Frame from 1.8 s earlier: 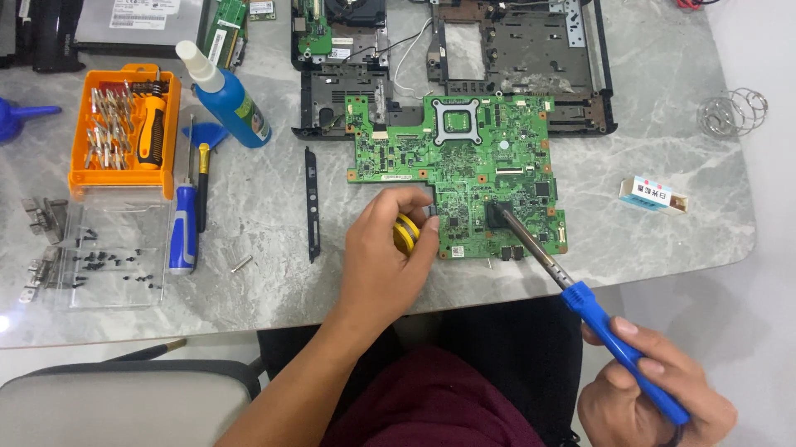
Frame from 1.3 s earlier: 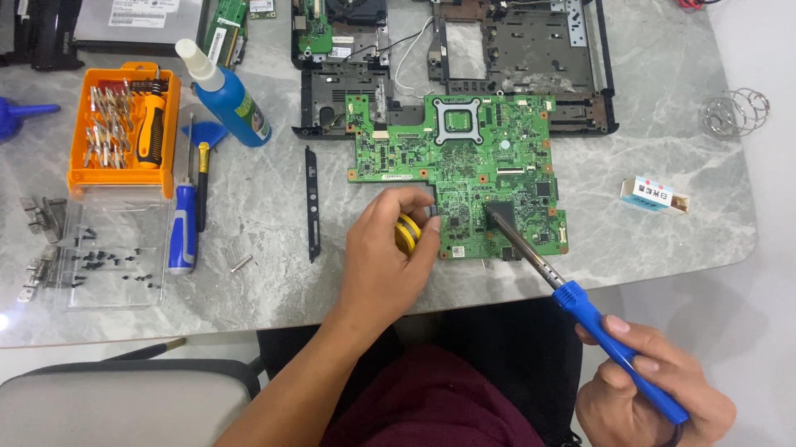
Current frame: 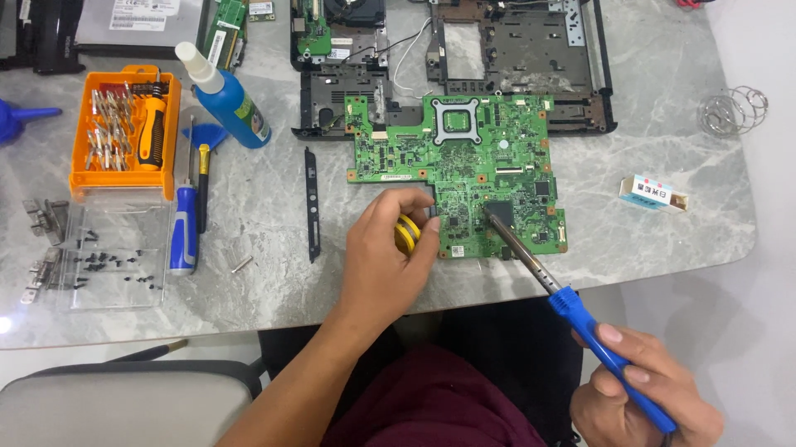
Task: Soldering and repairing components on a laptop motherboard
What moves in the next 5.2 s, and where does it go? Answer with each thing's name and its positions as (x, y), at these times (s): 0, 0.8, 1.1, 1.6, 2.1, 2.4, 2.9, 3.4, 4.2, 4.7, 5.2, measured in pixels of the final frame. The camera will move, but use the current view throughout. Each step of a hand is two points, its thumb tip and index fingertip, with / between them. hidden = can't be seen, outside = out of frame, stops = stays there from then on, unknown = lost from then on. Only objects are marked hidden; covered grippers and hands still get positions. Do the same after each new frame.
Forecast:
blue-handled soldering iron: (565, 302) (566, 297) (563, 298) (561, 306) (529, 323) (520, 324) (521, 322) (526, 321) stops
right hand: (611, 359)/(646, 377) (611, 352)/(644, 371) (607, 362)/(643, 376) (593, 364)/(609, 374) (525, 392)/(519, 383) (516, 389)/(515, 381) (517, 383)/(518, 381) (523, 379)/(522, 381) (524, 371)/(529, 375) (530, 375)/(530, 378) (533, 378)/(535, 379)

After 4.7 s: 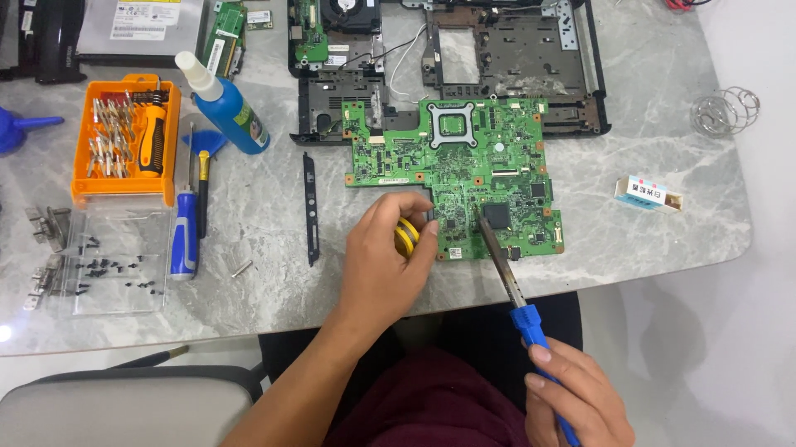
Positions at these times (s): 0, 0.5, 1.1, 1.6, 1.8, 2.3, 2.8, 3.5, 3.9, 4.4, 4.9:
blue-handled soldering iron: (526, 318) (526, 316) (603, 284) (629, 302) (622, 314) (623, 320) (605, 351) (565, 347) (539, 339) (669, 344) (539, 345)
yellow solder wire spool: (405, 237) (406, 237) (366, 193) (374, 167) (376, 171) (367, 261) (385, 292) (409, 334) (423, 233) (436, 203) (433, 211)
green laptop motherboard: (459, 174) (459, 174) (459, 174) (465, 176) (474, 176) (452, 189) (432, 218) (468, 223) (473, 225) (465, 210) (465, 210)
left hand: (431, 225)/(428, 209) (433, 225)/(429, 209) (411, 191)/(399, 143) (408, 195)/(418, 120) (417, 200)/(419, 124) (407, 256)/(382, 209) (422, 285)/(378, 235) (452, 318)/(422, 268) (463, 231)/(473, 200) (468, 207)/(483, 193) (464, 213)/(460, 208)
right hand: (527, 375)/(527, 379) (530, 378)/(532, 379) (588, 346)/(585, 343) (610, 363)/(612, 360) (603, 376)/(607, 372) (616, 379)/(610, 381) (611, 418)/(601, 410) (565, 413)/(556, 410) (537, 405)/(527, 404) (669, 396)/(697, 404) (523, 388)/(529, 384)

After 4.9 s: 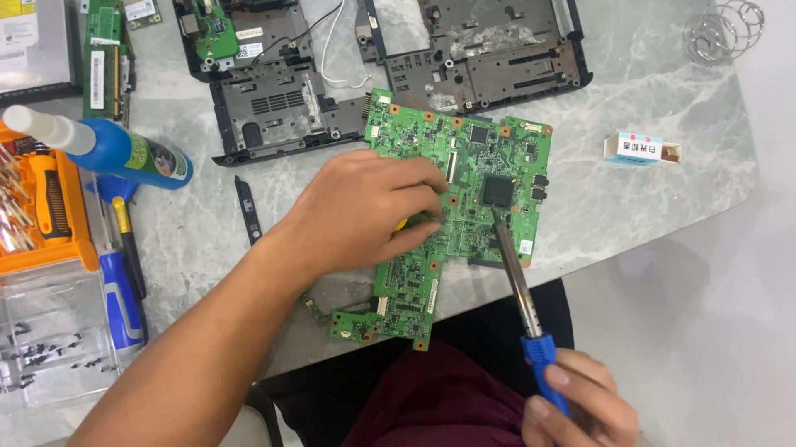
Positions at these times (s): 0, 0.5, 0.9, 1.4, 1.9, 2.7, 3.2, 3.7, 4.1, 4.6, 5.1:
blue-handled soldering iron: (539, 350) (518, 348) (522, 347) (527, 349) (522, 345) (526, 345) (525, 348) (533, 352) (531, 350) stops
right hand: (528, 399)/(533, 399) (511, 396)/(514, 399) (516, 395)/(518, 396) (521, 396)/(523, 400) (515, 396)/(518, 395) (516, 395)/(525, 398) (522, 393)/(524, 401) (526, 408)/(527, 405) (525, 402)/(528, 400) stops

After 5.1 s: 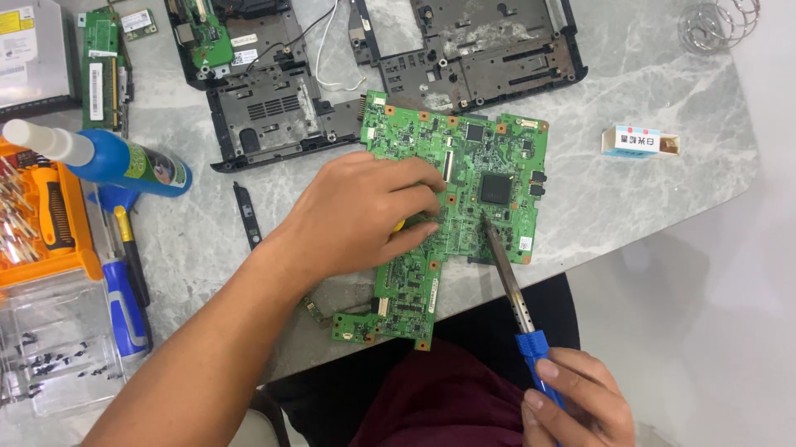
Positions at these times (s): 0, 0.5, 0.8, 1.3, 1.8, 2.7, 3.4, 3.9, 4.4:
blue-handled soldering iron: (531, 345) (530, 344) (530, 344) (516, 348) (526, 344) (496, 346) (500, 350) (502, 348) (512, 347)
right hand: (527, 396)/(529, 396) (527, 394)/(529, 394) (526, 394)/(529, 393) (512, 404)/(511, 399) (524, 394)/(520, 396) (484, 390)/(484, 405) (492, 389)/(486, 410) (494, 392)/(487, 408) (501, 396)/(497, 403)

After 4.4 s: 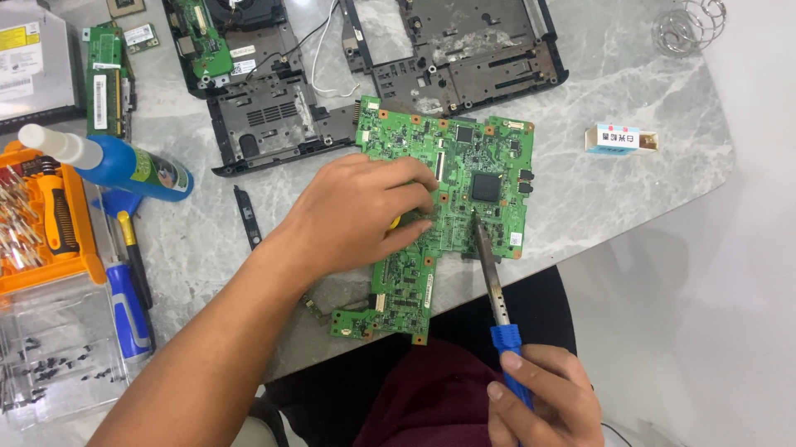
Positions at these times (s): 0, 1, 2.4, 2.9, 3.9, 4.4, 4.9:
blue-handled soldering iron: (505, 337) (493, 338) (496, 337) (552, 318) (639, 193) (593, 116) (669, 126)
right hand: (496, 385)/(491, 391) (476, 393)/(482, 392) (481, 394)/(492, 402) (562, 366)/(568, 369) (705, 158)/(717, 171) (650, 43)/(677, 30) (763, 80)/(744, 85)

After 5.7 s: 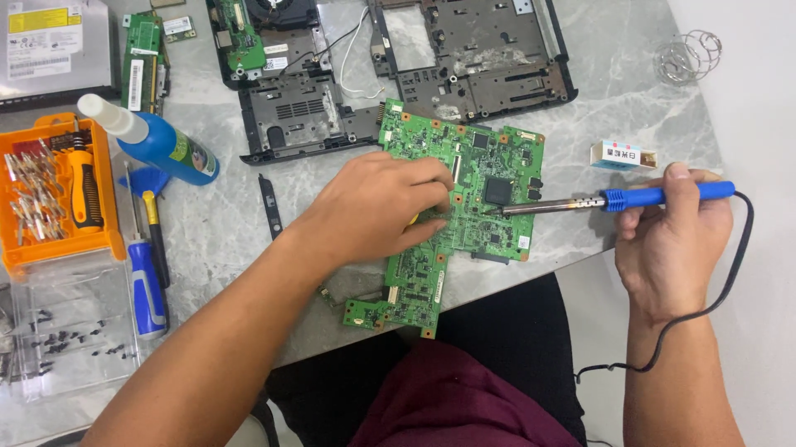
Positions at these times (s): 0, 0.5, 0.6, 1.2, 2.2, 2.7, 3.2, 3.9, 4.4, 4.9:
blue-handled soldering iron: (616, 200) (613, 190) (612, 189) (613, 189) (624, 201) (616, 204) (624, 205) (641, 266) (573, 327) (571, 319)
right hand: (676, 167)/(675, 187) (672, 148)/(674, 167) (671, 148)/(672, 167) (679, 149)/(684, 169) (693, 165)/(686, 190) (682, 172)/(678, 191) (690, 170)/(684, 195) (702, 294)/(699, 286) (588, 377)/(587, 365) (588, 365)/(590, 357)

